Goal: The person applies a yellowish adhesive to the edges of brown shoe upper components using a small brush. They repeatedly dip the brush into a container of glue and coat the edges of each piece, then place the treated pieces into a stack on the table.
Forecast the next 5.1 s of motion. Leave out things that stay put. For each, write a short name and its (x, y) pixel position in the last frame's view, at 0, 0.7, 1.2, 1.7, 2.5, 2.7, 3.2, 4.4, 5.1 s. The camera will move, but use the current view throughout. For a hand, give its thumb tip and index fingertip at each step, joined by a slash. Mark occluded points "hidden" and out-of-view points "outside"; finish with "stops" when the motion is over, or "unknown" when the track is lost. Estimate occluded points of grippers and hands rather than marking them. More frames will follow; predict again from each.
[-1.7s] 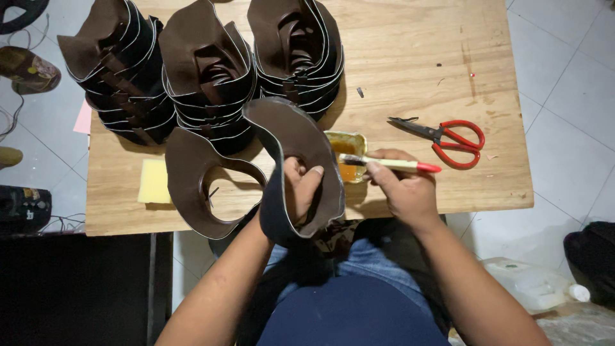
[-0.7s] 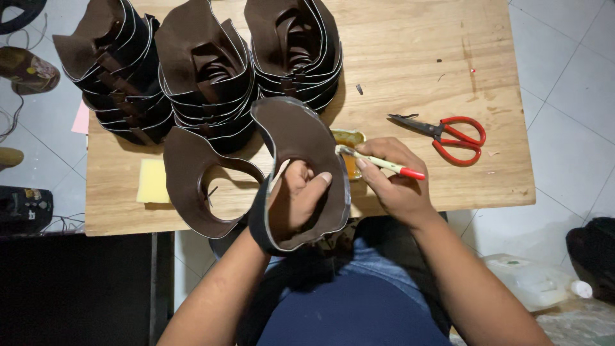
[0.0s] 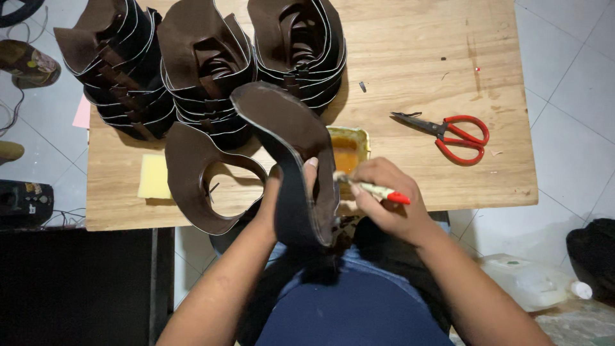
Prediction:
brown shoe upper: (293, 149) (299, 154) (285, 150) (293, 147) (412, 10) outside outside outside outside
small brush with red-tipped handle: (373, 188) (394, 150) (399, 144) (388, 144) stops
left hand: (315, 164)/(312, 171) (332, 191)/(334, 173) (317, 171)/(312, 169) (327, 158)/(324, 159) (297, 173)/(291, 140) (299, 172)/(293, 142) (297, 181)/(292, 155) (298, 183)/(293, 155) (226, 210)/(184, 200)
right hand: (357, 189)/(356, 178) (373, 152)/(372, 141) (394, 137)/(389, 133) (356, 235)/(349, 208) (405, 105)/(405, 91) (400, 70)/(401, 56) outside (370, 18)/outside (411, 193)/(403, 199)

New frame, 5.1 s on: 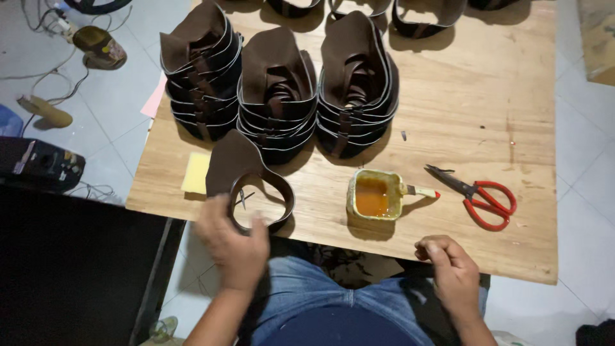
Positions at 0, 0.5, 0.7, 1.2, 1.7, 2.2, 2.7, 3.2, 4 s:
brown shoe upper: (240, 175) (251, 180) (362, 220) (345, 244) (313, 209) (312, 212) (307, 216) (319, 200) (335, 191)
small brush with red-tipped handle: (419, 191) (419, 191) (419, 191) (419, 191) (419, 191) (446, 193) (395, 192) (428, 207) (423, 206)
left hand: (254, 218)/(221, 200) (244, 243)/(233, 224) (292, 263)/(300, 234) (356, 276)/(365, 243) (330, 225)/(334, 215) (324, 215)/(317, 198) (322, 212)/(326, 205) (337, 210)/(341, 214) (355, 203)/(356, 202)
right hand: (430, 244)/(421, 248) (380, 264)/(380, 229) (374, 246)/(391, 199) (364, 242)/(373, 206) (424, 175)/(409, 185) (432, 189)/(425, 186) (383, 196)/(386, 184) (409, 210)/(409, 201) (396, 210)/(400, 202)

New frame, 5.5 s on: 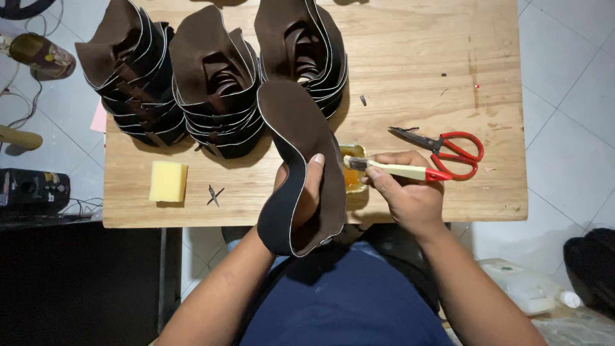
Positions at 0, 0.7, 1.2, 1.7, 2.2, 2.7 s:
brown shoe upper: (304, 163) (310, 166) (305, 165) (294, 157) (294, 161) (287, 161)
small brush with red-tipped handle: (398, 170) (392, 171) (386, 187) (385, 192) (375, 204) (380, 197)
left hand: (320, 160)/(332, 167) (326, 164)/(338, 166) (322, 159)/(332, 161) (319, 171)/(316, 167) (315, 172)/(316, 160) (312, 170)/(310, 169)
right hand: (375, 173)/(380, 165) (366, 176)/(370, 166) (366, 199)/(366, 192) (363, 198)/(365, 191) (357, 205)/(359, 197) (359, 199)/(363, 189)

